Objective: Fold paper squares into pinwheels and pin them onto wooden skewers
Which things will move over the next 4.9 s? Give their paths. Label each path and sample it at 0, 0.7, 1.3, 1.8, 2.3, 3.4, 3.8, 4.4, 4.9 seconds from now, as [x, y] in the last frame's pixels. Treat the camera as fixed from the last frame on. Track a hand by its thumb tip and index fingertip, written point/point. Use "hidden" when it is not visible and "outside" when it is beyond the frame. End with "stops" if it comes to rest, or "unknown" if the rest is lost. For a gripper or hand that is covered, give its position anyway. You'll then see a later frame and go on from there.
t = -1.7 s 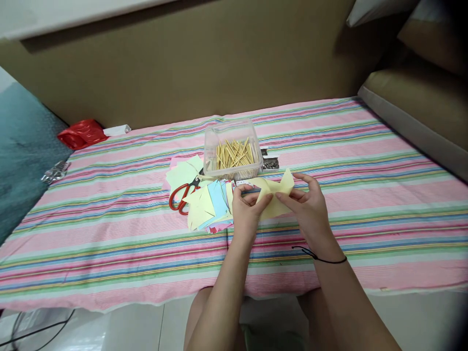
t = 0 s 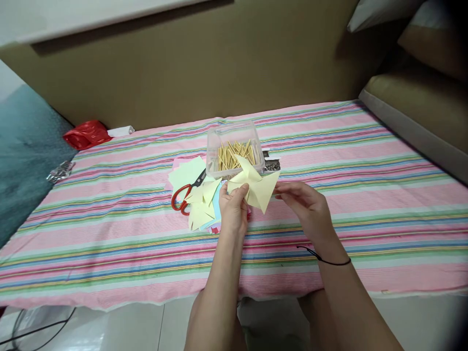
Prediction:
yellow paper pinwheel: [252, 184] [262, 188] [267, 189] [266, 190] [268, 190] [270, 192] [272, 196] [270, 192] [279, 196]
left hand: [248, 184]/[234, 179] [259, 187]/[235, 188] [266, 189]/[241, 189] [266, 191]/[241, 189] [267, 191]/[243, 189] [269, 192]/[246, 189] [272, 194]/[247, 186] [270, 193]/[245, 189] [269, 192]/[254, 184]
right hand: [282, 194]/[279, 190] [272, 195]/[271, 196] [271, 193]/[273, 196] [268, 194]/[274, 195] [271, 192]/[277, 194] [272, 194]/[292, 177] [274, 197]/[286, 179] [273, 194]/[287, 176] [279, 197]/[290, 178]

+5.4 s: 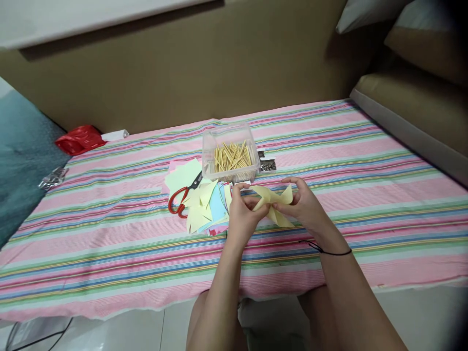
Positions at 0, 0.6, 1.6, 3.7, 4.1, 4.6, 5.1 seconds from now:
yellow paper pinwheel: [272, 203] [279, 204] [274, 206] [259, 191] [262, 193] [270, 194] [265, 188]
left hand: [273, 202]/[251, 189] [277, 203]/[260, 198] [272, 203]/[256, 197] [254, 191]/[239, 190] [258, 191]/[243, 192] [267, 192]/[248, 192] [263, 190]/[243, 190]
right hand: [272, 205]/[282, 184] [278, 172]/[275, 174] [267, 168]/[269, 172] [287, 199]/[282, 196] [281, 195]/[282, 197] [289, 181]/[293, 179] [299, 178]/[300, 174]

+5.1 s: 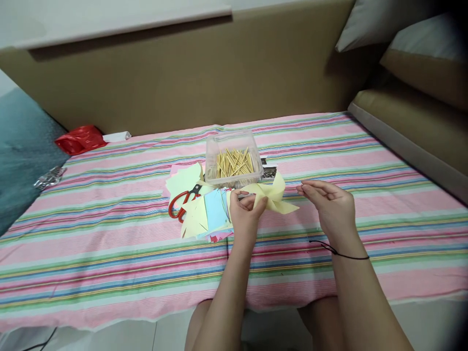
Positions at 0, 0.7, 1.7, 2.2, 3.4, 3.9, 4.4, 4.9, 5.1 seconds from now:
right hand: [303, 186]/[304, 183] [270, 197]/[271, 201] [271, 197]/[271, 201] [271, 196]/[272, 199] [273, 203]/[295, 180] [273, 202]/[295, 179] [273, 204]/[269, 205] [275, 200]/[272, 203] [273, 200]/[272, 203]

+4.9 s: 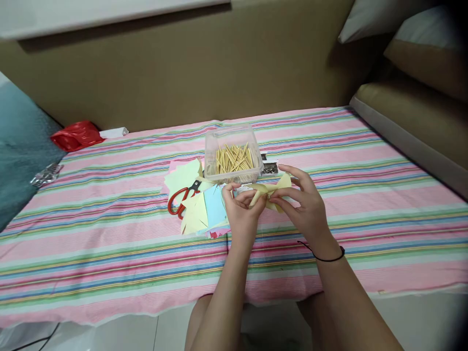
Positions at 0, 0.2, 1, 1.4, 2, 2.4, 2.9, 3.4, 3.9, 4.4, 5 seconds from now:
right hand: [275, 195]/[272, 199] [273, 195]/[271, 198] [273, 195]/[272, 199] [271, 197]/[288, 172] [272, 199]/[297, 160] [275, 195]/[296, 160] [274, 197]/[296, 165] [274, 195]/[272, 197] [273, 194]/[273, 198] [271, 197]/[289, 179] [273, 200]/[296, 169]

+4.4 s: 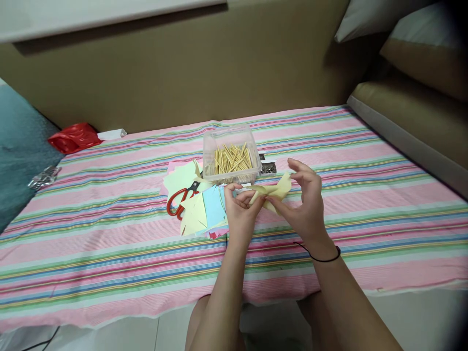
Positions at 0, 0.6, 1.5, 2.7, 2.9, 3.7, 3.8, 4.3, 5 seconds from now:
yellow paper pinwheel: [267, 194] [269, 196] [267, 195] [264, 195] [264, 195] [265, 197] [264, 200] [241, 197] [233, 205]
left hand: [268, 194]/[242, 191] [268, 195]/[242, 190] [265, 194]/[240, 188] [258, 190]/[246, 185] [259, 190]/[245, 182] [262, 198]/[244, 184] [261, 198]/[245, 185] [235, 198]/[229, 186] [223, 201]/[228, 185]
right hand: [269, 197]/[287, 179] [271, 200]/[294, 169] [272, 199]/[291, 164] [274, 191]/[280, 175] [274, 192]/[279, 175] [292, 180]/[293, 174] [292, 180]/[293, 175] [262, 168]/[261, 170] [232, 164]/[233, 170]

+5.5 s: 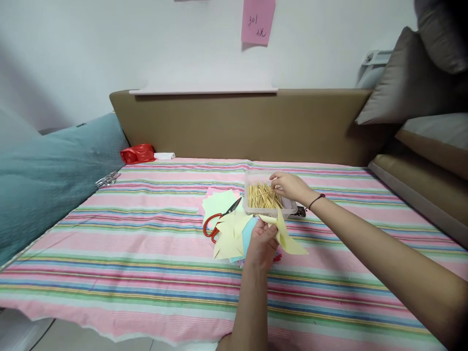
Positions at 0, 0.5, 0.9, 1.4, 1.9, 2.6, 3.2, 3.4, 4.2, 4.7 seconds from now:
wooden skewer: hidden [309, 212] [330, 233] [326, 227] [315, 239] [307, 239] [306, 237] [306, 236] [308, 236] [340, 230]
left hand: [278, 224]/[271, 214] [278, 225]/[273, 215] [283, 222]/[276, 213] [289, 225]/[279, 213] [285, 222]/[276, 215] [287, 224]/[275, 213] stops
right hand: [275, 188]/[273, 192] [304, 211]/[305, 210] [323, 231]/[320, 227] [327, 232]/[318, 223] [311, 240]/[302, 236] [310, 242]/[303, 247] [308, 242]/[299, 236] [308, 241]/[300, 235] [312, 240]/[304, 235] [342, 229]/[340, 230]

